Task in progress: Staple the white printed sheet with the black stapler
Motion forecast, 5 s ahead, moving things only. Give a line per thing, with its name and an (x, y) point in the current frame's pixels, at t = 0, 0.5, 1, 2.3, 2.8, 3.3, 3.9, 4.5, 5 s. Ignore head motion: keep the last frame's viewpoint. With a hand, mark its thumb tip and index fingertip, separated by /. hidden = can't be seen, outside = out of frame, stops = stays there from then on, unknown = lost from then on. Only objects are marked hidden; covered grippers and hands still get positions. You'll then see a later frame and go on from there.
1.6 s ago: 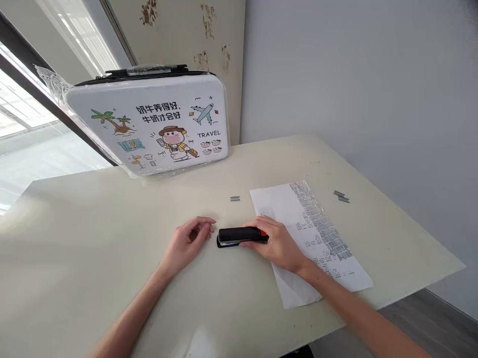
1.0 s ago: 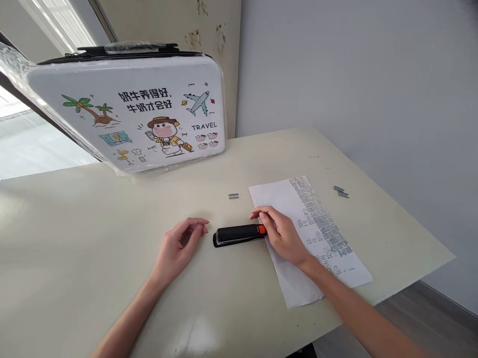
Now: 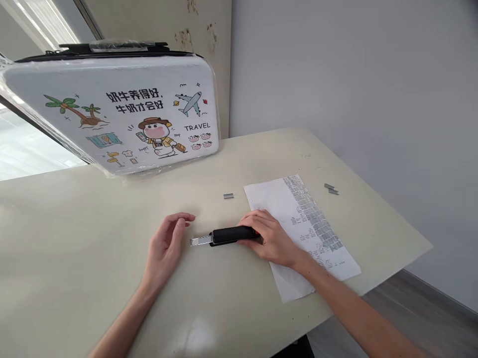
black stapler with orange button: (235, 236) (235, 238) (231, 237) (229, 240) (229, 240) (196, 263) (198, 255) (200, 253) (199, 263)
small silver staple strip: hidden hidden (192, 234) (149, 246) (149, 246) (144, 259) (267, 227) (339, 209) (339, 209)
left hand: (184, 221)/(190, 220) (190, 226)/(206, 218) (190, 225)/(200, 218) (145, 273)/(135, 239) (145, 263)/(137, 240) (141, 270)/(141, 251) (187, 272)/(186, 242) (179, 272)/(178, 249) (168, 279)/(167, 278)
right hand: (240, 241)/(236, 232) (245, 241)/(234, 249) (245, 244)/(233, 250) (354, 207)/(351, 203) (305, 230)/(297, 218) (197, 269)/(190, 248) (330, 198)/(327, 204) (226, 273)/(217, 245) (219, 264)/(208, 251)

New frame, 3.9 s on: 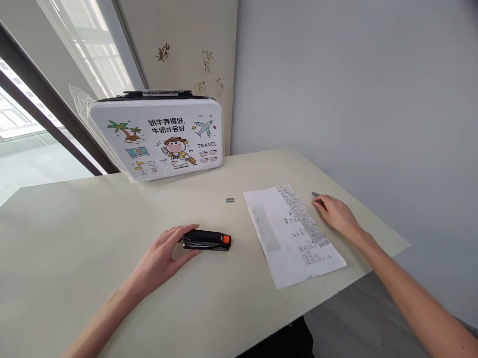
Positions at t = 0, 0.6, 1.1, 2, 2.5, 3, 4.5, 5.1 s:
black stapler with orange button: (206, 240) (208, 240) (207, 244) (208, 242) (173, 200) (173, 201) (170, 202) (265, 237)
white printed sheet: (292, 234) (292, 234) (292, 234) (290, 234) (290, 231) (294, 227) (206, 290) (197, 285)
small silver staple strip: (264, 215) (324, 207) stops
left hand: (198, 248)/(198, 227) (190, 252)/(190, 236) (182, 255)/(180, 259) (203, 255)/(199, 239) (171, 207)/(160, 206) (155, 220)/(135, 205) (180, 253)/(183, 238) (177, 251)/(181, 238)
right hand: (316, 200)/(316, 206) (229, 250)/(222, 228) (223, 245)/(215, 235) (298, 233)/(293, 220) (294, 235)/(288, 220) (298, 233)/(293, 212) (176, 207)/(172, 192) (272, 240)/(269, 233)

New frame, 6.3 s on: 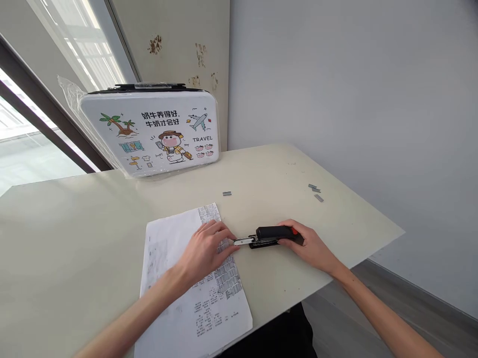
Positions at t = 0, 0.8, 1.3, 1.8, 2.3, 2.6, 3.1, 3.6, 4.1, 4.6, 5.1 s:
black stapler with orange button: (275, 237) (275, 235) (276, 236) (275, 236) (274, 236) (271, 236) (270, 239) (264, 261) (266, 261) (257, 266) (256, 267)
white printed sheet: (193, 278) (193, 278) (193, 278) (193, 278) (193, 278) (193, 278) (193, 278) (189, 287) (208, 265) (214, 259) (214, 259)
small silver staple strip: (227, 194) (230, 201) (233, 235) (247, 240) hidden hidden hidden hidden hidden hidden hidden
left hand: (240, 246)/(235, 243) (230, 201)/(232, 203) (233, 238)/(238, 233) (243, 243)/(245, 242) (237, 249)/(241, 245) (254, 245)/(252, 240) (238, 258)/(239, 242) outside/(212, 324) (188, 334)/(240, 303) (200, 320)/(247, 294) (207, 314)/(249, 291)
right hand: (279, 238)/(277, 231) (279, 239)/(277, 230) (280, 238)/(277, 230) (279, 238)/(278, 230) (286, 231)/(278, 223) (284, 222)/(271, 221) (274, 241)/(271, 233) (269, 263)/(263, 255) (268, 259)/(260, 251) (235, 247)/(231, 232) (233, 250)/(231, 233)

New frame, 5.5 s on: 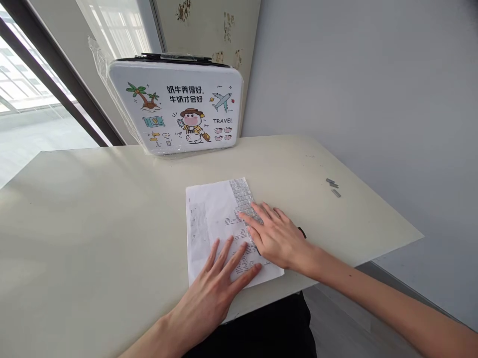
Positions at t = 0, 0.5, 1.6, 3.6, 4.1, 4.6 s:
black stapler with orange button: (284, 241) (278, 246) (342, 220) (359, 221) stops
white printed sheet: (230, 234) (217, 241) (283, 193) (289, 197) stops
left hand: (217, 283)/(261, 266) (205, 290)/(247, 274) (282, 217)/(277, 196) (102, 325)/(158, 278) (99, 327)/(156, 280) (176, 301)/(195, 274)
right hand: (250, 230)/(241, 214) (268, 254)/(256, 240) (341, 223)/(343, 216) (386, 222)/(386, 223) unknown

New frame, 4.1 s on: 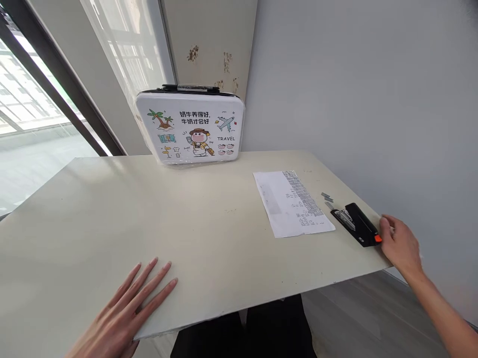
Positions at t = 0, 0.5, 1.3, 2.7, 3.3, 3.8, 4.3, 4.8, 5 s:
black stapler with orange button: (357, 225) (357, 225) (249, 190) (231, 207) (223, 218) (220, 219) (218, 222) (194, 240) (193, 241)
left hand: (121, 331)/(176, 282) (194, 302)/(211, 275) (217, 194)/(218, 204) (210, 212)/(216, 201) (210, 224)/(209, 221) (206, 225)/(209, 219) (183, 240)/(193, 223) (172, 253)/(180, 235) (175, 249)/(178, 242)

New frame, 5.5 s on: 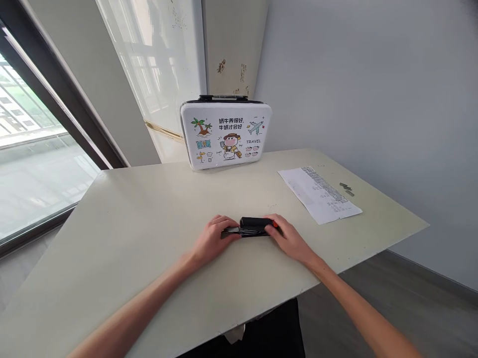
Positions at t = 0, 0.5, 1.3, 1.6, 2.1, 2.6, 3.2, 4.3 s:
black stapler with orange button: (259, 227) (254, 236) (247, 201) (241, 191) (249, 179) (250, 182) (241, 180) (241, 180)
small silver staple strip: hidden hidden (220, 201) (219, 193) (218, 183) (226, 182) (236, 181) hidden
left hand: (239, 234)/(240, 230) (219, 239)/(222, 236) (219, 202)/(219, 197) (212, 182)/(224, 181) (213, 174)/(218, 173) (224, 173)/(224, 179) (232, 171)/(239, 174) (241, 176)/(240, 190)
right hand: (267, 224)/(261, 221) (258, 241)/(259, 233) (254, 199)/(248, 193) (251, 188)/(240, 185) (257, 177)/(250, 169) (251, 177)/(249, 177) (248, 182)/(244, 167) (343, 188)/(343, 182)

